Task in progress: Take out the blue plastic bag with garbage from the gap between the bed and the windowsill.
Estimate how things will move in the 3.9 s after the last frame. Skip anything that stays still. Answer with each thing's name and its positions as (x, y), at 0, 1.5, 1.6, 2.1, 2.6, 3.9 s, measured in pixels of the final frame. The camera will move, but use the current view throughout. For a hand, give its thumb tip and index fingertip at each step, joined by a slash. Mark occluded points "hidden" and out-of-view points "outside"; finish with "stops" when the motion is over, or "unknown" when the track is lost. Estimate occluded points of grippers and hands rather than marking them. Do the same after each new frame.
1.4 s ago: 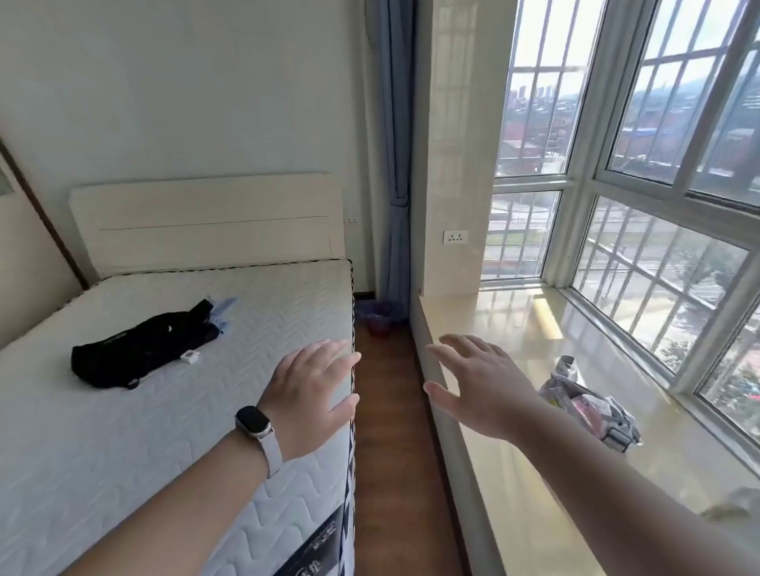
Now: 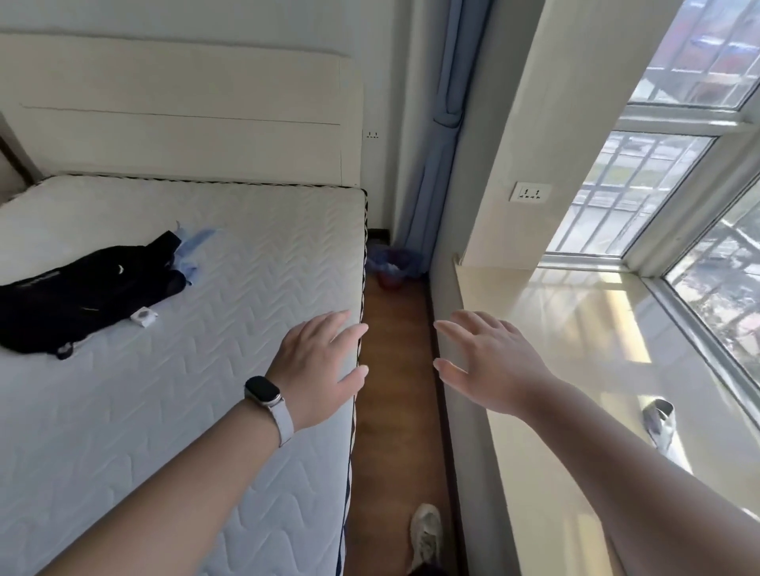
left hand: (361, 368)/(359, 331) (376, 189)/(376, 182) (379, 184)/(380, 178) (386, 172)/(386, 169) (388, 178)/(388, 176) (391, 247)/(387, 243)
right hand: (436, 357)/(436, 320) (421, 187)/(421, 183) (419, 186)/(420, 183) (409, 177)/(410, 180) (416, 183)/(418, 184) (408, 253)/(411, 250)

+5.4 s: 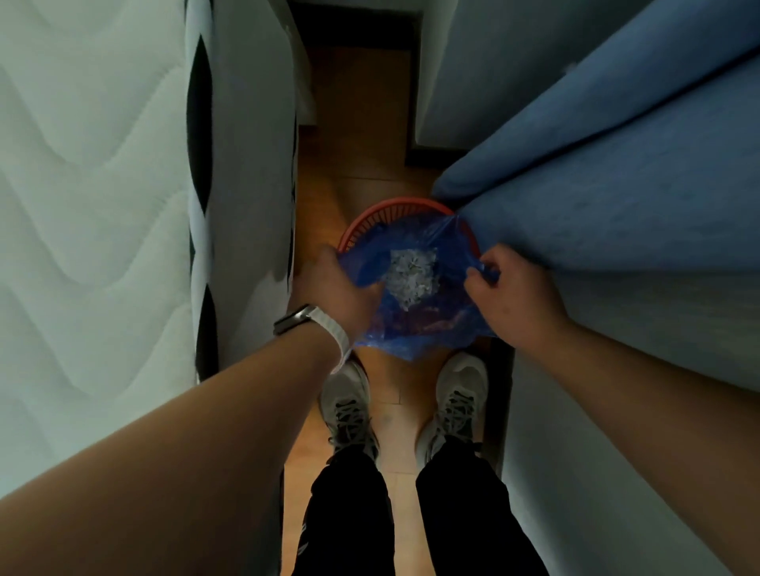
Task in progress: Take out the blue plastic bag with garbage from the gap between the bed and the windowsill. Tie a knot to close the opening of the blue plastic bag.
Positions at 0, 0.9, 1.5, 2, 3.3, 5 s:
blue plastic garbage bag: (412, 285) (413, 311) hidden hidden hidden hidden
left hand: (377, 278)/(346, 268) (362, 303)/(359, 303) unknown
right hand: (468, 270)/(476, 273) (492, 285)/(506, 295) unknown

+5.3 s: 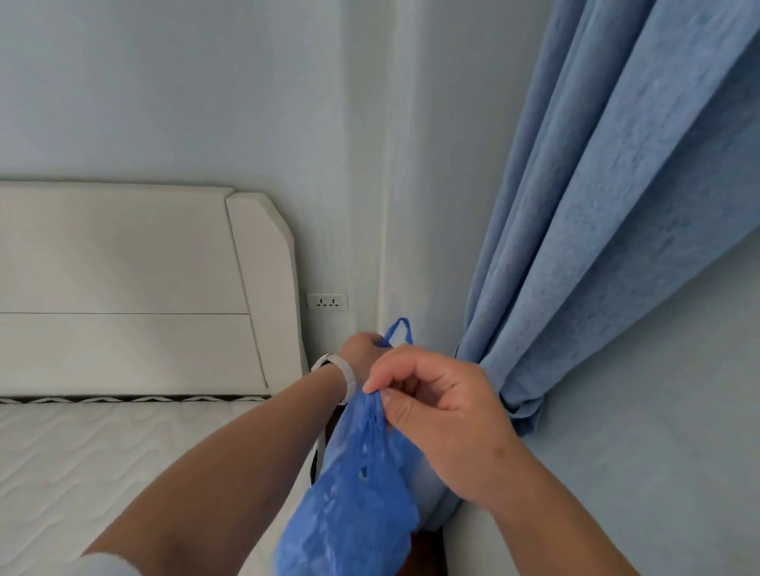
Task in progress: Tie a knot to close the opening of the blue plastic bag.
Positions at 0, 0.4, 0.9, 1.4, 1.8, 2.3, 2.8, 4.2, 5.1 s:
blue plastic garbage bag: (356, 499) (416, 482) (381, 447) (390, 506) (411, 531) (377, 507) (362, 490) (379, 433) (363, 453)
left hand: (388, 346)/(386, 350) (401, 317)/(398, 322) (399, 329)/(394, 330) (428, 381)/(405, 367) (415, 388)/(386, 385) (390, 354)/(358, 363) (389, 346)/(357, 355) (303, 350)/(303, 362) (389, 356)/(391, 352)
right hand: (375, 394)/(365, 397) (394, 363)/(383, 362) (423, 344)/(408, 336) (427, 334)/(417, 333) (411, 370)/(404, 377) (416, 356)/(404, 358) (390, 361)/(367, 358) (459, 338)/(454, 344) (402, 351)/(398, 362)

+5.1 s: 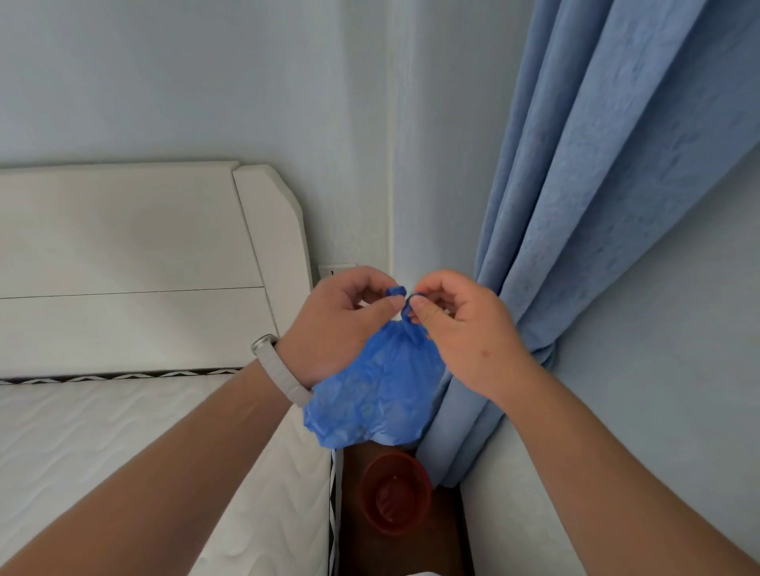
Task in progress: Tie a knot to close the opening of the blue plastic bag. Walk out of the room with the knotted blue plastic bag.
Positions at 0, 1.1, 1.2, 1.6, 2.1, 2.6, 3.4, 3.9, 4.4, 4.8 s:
blue plastic garbage bag: (382, 390) (393, 433) (409, 441) (415, 441) (404, 471) (317, 556) outside hidden hidden hidden
left hand: (402, 299)/(404, 296) (429, 299)/(435, 292) (427, 295)/(433, 289) (394, 273)/(404, 264) (360, 310)/(378, 297) (229, 359)/(248, 337) outside unknown
right hand: (415, 296)/(411, 304) (379, 350)/(387, 325) (382, 345)/(393, 333) (400, 360)/(419, 371) (375, 383)/(390, 388) (292, 466)/(300, 410) outside outside unknown

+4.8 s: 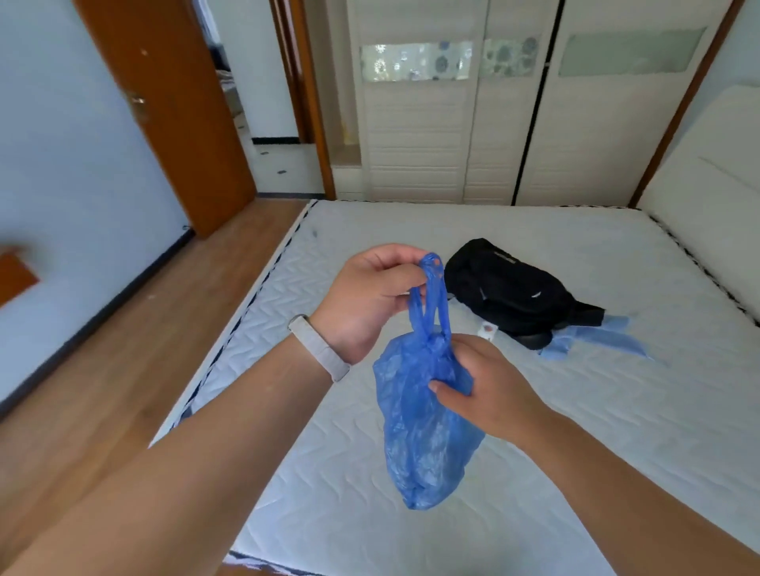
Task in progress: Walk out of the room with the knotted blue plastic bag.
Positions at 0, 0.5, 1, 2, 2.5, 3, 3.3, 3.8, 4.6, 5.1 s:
blue plastic garbage bag: (425, 422) (327, 390) (240, 443) outside outside outside outside outside outside outside
left hand: (425, 277)/(441, 268) (279, 274)/(291, 259) (143, 320)/(154, 304) outside outside outside outside outside outside outside
right hand: (432, 381)/(432, 352) (314, 363)/(310, 347) (221, 409)/(211, 391) outside outside outside outside outside outside (21, 228)/(21, 222)

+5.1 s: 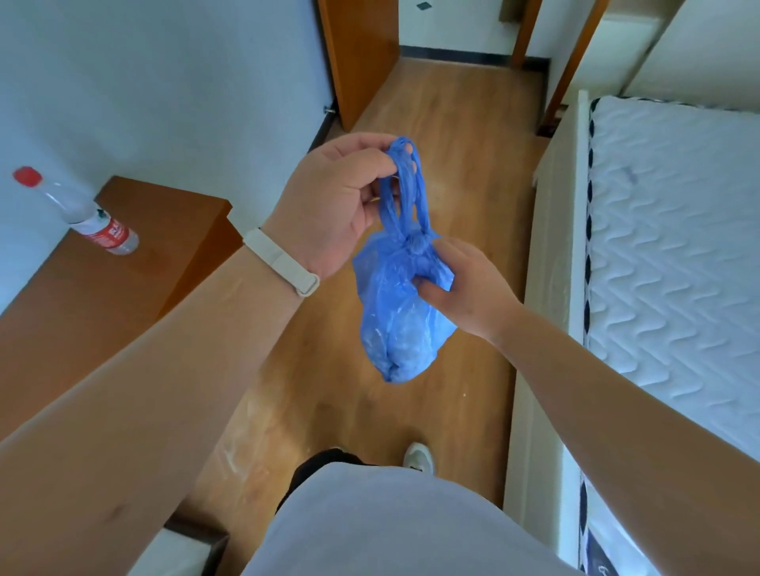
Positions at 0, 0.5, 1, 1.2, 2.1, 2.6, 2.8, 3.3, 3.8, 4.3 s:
blue plastic garbage bag: (401, 306) (376, 194) (324, 107) (333, 89) outside outside outside outside outside outside
left hand: (393, 170)/(415, 157) (372, 87)/(383, 70) outside outside outside outside outside outside outside outside
right hand: (416, 280)/(424, 269) (398, 194)/(408, 188) (351, 114)/(363, 110) (356, 97)/(367, 93) outside outside outside outside outside outside

